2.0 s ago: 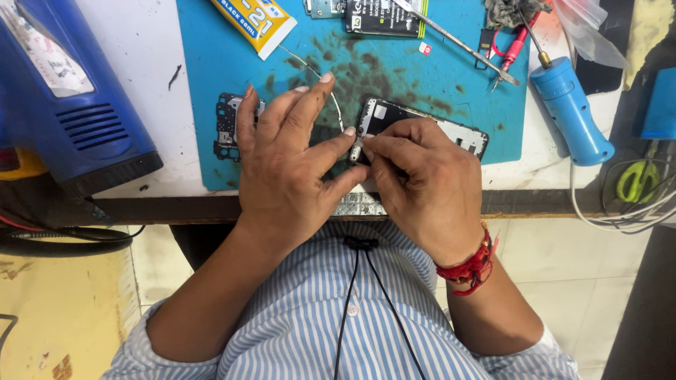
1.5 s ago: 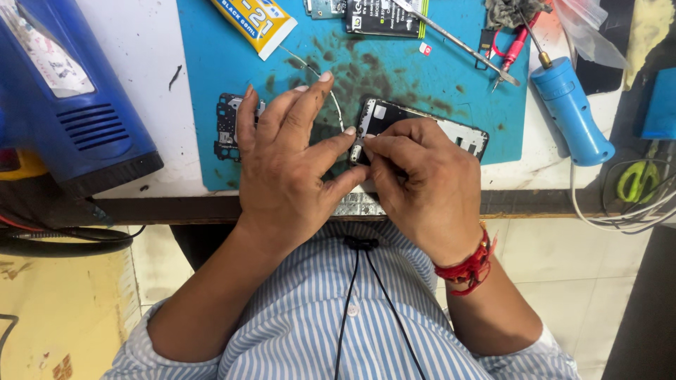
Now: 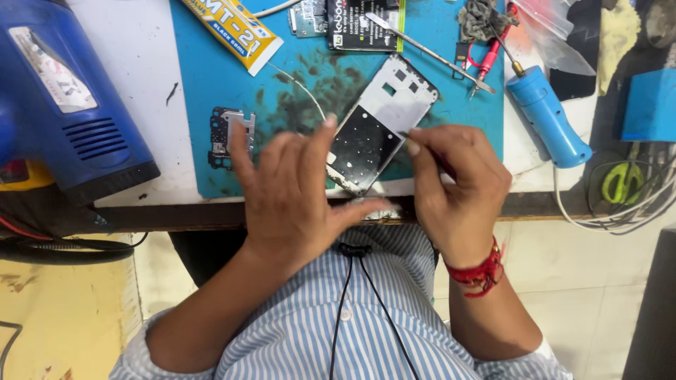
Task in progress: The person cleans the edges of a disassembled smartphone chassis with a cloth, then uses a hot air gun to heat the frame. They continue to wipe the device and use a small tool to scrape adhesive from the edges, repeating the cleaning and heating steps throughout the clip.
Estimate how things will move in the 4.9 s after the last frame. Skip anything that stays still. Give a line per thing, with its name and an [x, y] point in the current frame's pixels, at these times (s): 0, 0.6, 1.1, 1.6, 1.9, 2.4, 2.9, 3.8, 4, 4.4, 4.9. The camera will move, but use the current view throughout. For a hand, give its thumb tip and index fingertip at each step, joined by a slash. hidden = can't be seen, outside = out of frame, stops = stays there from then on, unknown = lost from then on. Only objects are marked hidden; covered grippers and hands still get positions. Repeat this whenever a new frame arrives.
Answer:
black and silver smartphone chassis: [380, 125] [371, 132] [369, 133] [368, 132] [368, 132] [369, 130] [370, 131] [373, 132] stops
small pink-handled scraping tool: hidden [423, 85] [420, 86] [417, 97] hidden hidden hidden [400, 114] [400, 116] [398, 129] [398, 129]
left hand: [385, 208]/[326, 125] [358, 213]/[335, 108] [358, 213]/[334, 107] [358, 210]/[339, 109] [359, 209]/[336, 108] [359, 210]/[333, 103] [361, 211]/[333, 102] [363, 210]/[342, 121] [363, 211]/[342, 121] [365, 213]/[341, 117] [365, 216]/[338, 112]
right hand: [416, 140]/[417, 131] [410, 76]/[406, 68] [405, 77]/[401, 61] [392, 81]/[390, 73] [389, 94]/[385, 89] [381, 96]/[381, 89] [380, 103]/[378, 95] [380, 107]/[379, 100] [380, 107]/[380, 101] [375, 115]/[376, 106] [373, 117]/[373, 110]

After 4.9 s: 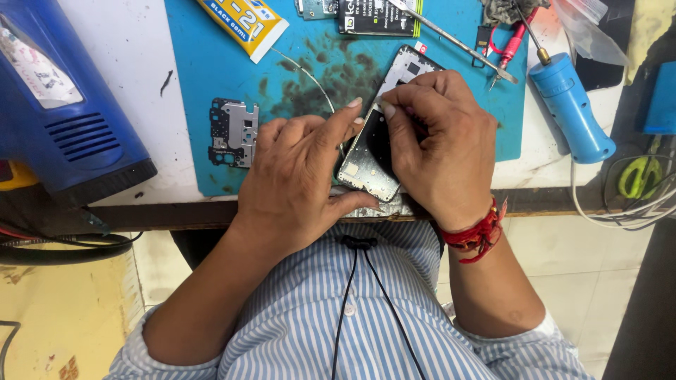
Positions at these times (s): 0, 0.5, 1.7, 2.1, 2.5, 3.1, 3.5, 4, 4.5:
left hand: [376, 212]/[352, 101] [376, 207]/[353, 100] [375, 209]/[354, 100] [375, 209]/[352, 102] [375, 209]/[355, 100] [377, 211]/[355, 99] [377, 208]/[347, 90] [375, 210]/[332, 83] [371, 204]/[332, 79]
right hand: [389, 106]/[390, 99] [392, 105]/[393, 98] [392, 105]/[394, 98] [393, 104]/[394, 99] [388, 108]/[389, 103] [386, 114]/[385, 110] [385, 121]/[383, 112] [382, 125]/[381, 117] [381, 136]/[376, 122]

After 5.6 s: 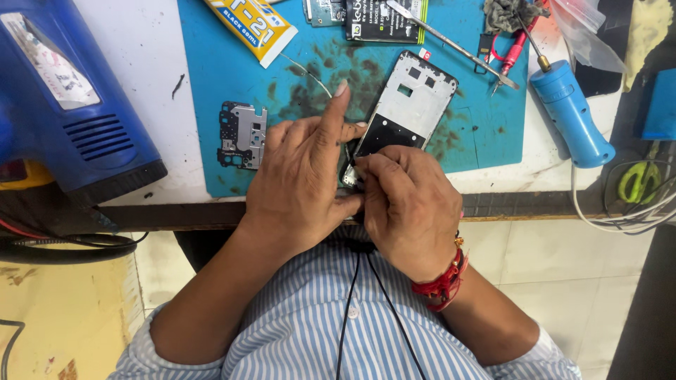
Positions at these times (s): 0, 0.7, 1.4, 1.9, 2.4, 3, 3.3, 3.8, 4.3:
black and silver smartphone chassis: [399, 127] [402, 128] [400, 122] [398, 128] [385, 152] [372, 139] [361, 139] [363, 141] [368, 138]
small pink-handled scraping tool: hidden hidden hidden [556, 57] [583, 31] outside outside stops
dirty grey cleaning cloth: [511, 15] [511, 15] [511, 15] [511, 15] [511, 15] [446, 97] [419, 130] [318, 70] [337, 76]
left hand: [366, 200]/[337, 87] [361, 202]/[343, 92] [370, 199]/[345, 119] [405, 193]/[365, 102] [327, 172]/[381, 101] [405, 233]/[407, 207] [397, 206]/[390, 165] [392, 202]/[389, 167] [389, 204]/[388, 170]
right hand: [370, 174]/[364, 160] [364, 192]/[359, 184] [387, 154]/[375, 139] [522, 42]/[533, 16] outside outside [454, 106]/[450, 88] [372, 105]/[371, 93] [381, 114]/[381, 103]

